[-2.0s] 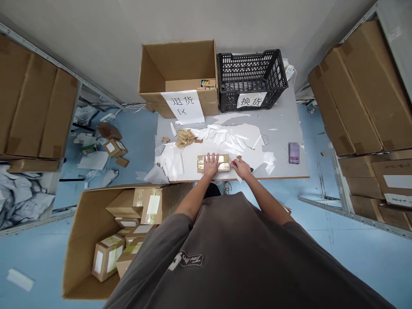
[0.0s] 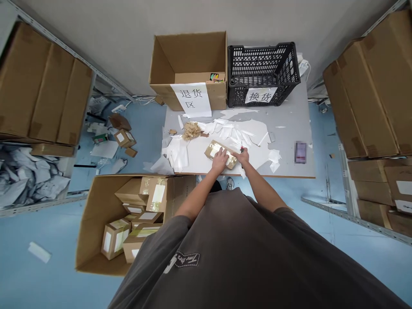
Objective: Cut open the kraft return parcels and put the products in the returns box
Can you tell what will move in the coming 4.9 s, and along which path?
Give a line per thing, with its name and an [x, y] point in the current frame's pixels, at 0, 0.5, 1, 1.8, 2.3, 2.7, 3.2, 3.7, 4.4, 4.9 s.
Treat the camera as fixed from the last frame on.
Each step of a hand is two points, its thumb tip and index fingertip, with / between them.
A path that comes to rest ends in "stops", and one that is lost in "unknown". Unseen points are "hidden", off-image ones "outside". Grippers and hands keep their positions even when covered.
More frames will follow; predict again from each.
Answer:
red and black utility knife: [242, 152] [242, 164] [243, 177] [249, 166] [250, 161] stops
left hand: [225, 166]/[228, 158] [224, 167]/[227, 154] [226, 167]/[228, 153] [229, 158]/[227, 150] [228, 157]/[226, 153] [228, 158]/[226, 153] [227, 158]/[225, 153] [226, 157]/[224, 152] [206, 157]/[203, 149] [221, 162]/[221, 167]
right hand: [232, 152]/[240, 149] [237, 164]/[240, 167] [233, 169]/[238, 173] [240, 163]/[242, 163] [240, 160]/[242, 157] [247, 157]/[250, 158] [257, 154]/[254, 159] [233, 159]/[240, 157] [224, 160]/[230, 147] [233, 158]/[236, 153]

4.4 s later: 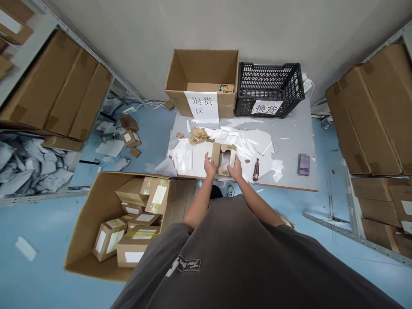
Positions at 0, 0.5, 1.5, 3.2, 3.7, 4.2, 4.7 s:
small kraft parcel: [224, 160] [226, 161] [222, 162] [213, 162] [207, 162] [196, 160] [197, 161]
white foam wrapping sheet: [225, 160] [225, 160] [221, 161] [212, 166] [206, 165] [222, 159] [238, 161]
left hand: [211, 161]/[209, 153] [226, 167]/[225, 172] [228, 177]/[227, 176] [215, 178]/[214, 180] [210, 178]/[208, 180] [197, 166]/[199, 165] [236, 164]/[234, 161]
right hand: [228, 165]/[235, 153] [237, 164]/[240, 160] [226, 161]/[223, 159] [211, 171]/[208, 160] [206, 164]/[204, 159] [222, 153]/[222, 149] [239, 159]/[238, 149]

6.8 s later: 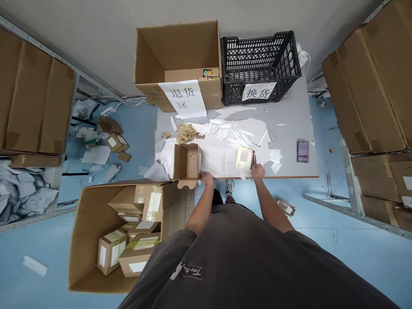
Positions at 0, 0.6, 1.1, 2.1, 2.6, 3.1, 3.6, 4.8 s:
white foam wrapping sheet: [227, 161] [227, 162] [230, 160] [230, 162] [241, 157] [234, 162] stops
pink product box: [244, 157] [245, 157] [245, 151] [229, 158] [228, 157] [229, 158] [232, 150] [233, 140]
left hand: [210, 169]/[211, 171] [218, 174]/[218, 170] [219, 174]/[219, 170] [221, 170]/[221, 162] [225, 169]/[222, 161] [228, 162]/[224, 157] [227, 157]/[223, 148] [227, 149]/[220, 133]
right hand: [252, 166]/[251, 166] [233, 159]/[243, 155] [244, 160]/[245, 157] [225, 171]/[226, 163] [257, 165]/[258, 161] [232, 163]/[235, 156] [238, 156]/[238, 150] [241, 151]/[243, 142]

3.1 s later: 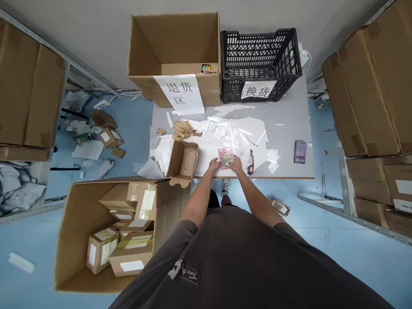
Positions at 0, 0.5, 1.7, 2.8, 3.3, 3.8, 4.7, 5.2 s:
pink product box: [226, 158] [229, 150] [230, 139] [223, 123] [199, 58] [197, 69] hidden hidden
left hand: [224, 162]/[220, 157] [223, 156]/[220, 147] [223, 148]/[217, 132] [213, 142]/[209, 115] [192, 72]/[189, 51] [191, 59]/[185, 52] [218, 155]/[214, 144] [213, 173]/[213, 169]
right hand: [228, 163]/[232, 155] [234, 156]/[235, 149] [238, 150]/[241, 142] [230, 134]/[234, 121] [203, 59]/[207, 52] unknown

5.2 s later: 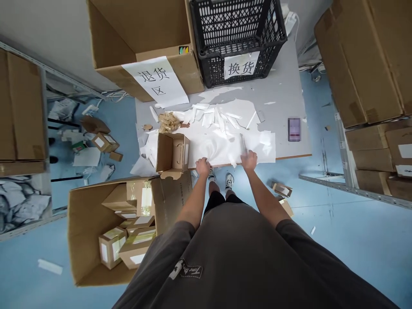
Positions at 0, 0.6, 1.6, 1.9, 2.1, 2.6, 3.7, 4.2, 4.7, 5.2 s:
small kraft parcel: [173, 154] [173, 154] [173, 154] [173, 154] [173, 154] [175, 154] [242, 154] [364, 231] [316, 244] hidden
white foam wrapping sheet: [230, 149] [232, 150] [221, 155] [202, 167] [188, 160] [177, 154] [240, 153] [357, 227] hidden hidden
left hand: [207, 163]/[207, 160] [206, 160]/[207, 159] [209, 164]/[211, 163] [204, 172]/[204, 163] [177, 173]/[175, 163] [171, 175]/[167, 167] [226, 180]/[229, 176] [322, 228]/[328, 226] [300, 195]/[306, 184] [184, 211]/[172, 202]
right hand: [244, 156]/[249, 150] [260, 151]/[259, 151] [233, 158]/[237, 157] [199, 168]/[208, 162] [189, 153]/[197, 150] [178, 169]/[177, 155] [239, 184]/[245, 168] [327, 234]/[342, 234] [326, 211]/[339, 204] [212, 186]/[204, 170]

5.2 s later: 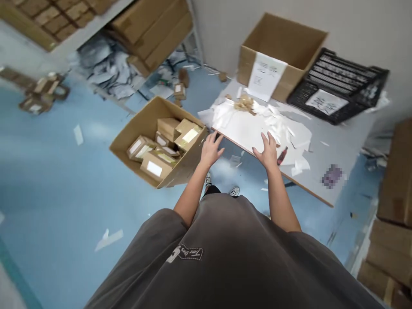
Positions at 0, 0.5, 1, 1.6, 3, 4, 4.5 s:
larger kraft parcel with white label: [156, 167] [156, 167] [159, 167] [162, 165] [248, 121] [254, 119] [258, 126]
left hand: [223, 149]/[223, 137] [149, 166]/[138, 159] [161, 167]/[149, 159] [162, 165]/[152, 159] [248, 117]/[248, 100] [242, 137]/[254, 129] [239, 137]/[250, 127]
right hand: [254, 149]/[261, 134] [163, 149]/[153, 133] [172, 174]/[161, 165] [177, 174]/[166, 163] [247, 143]/[252, 125] [244, 138]/[259, 130] [250, 145]/[258, 132]

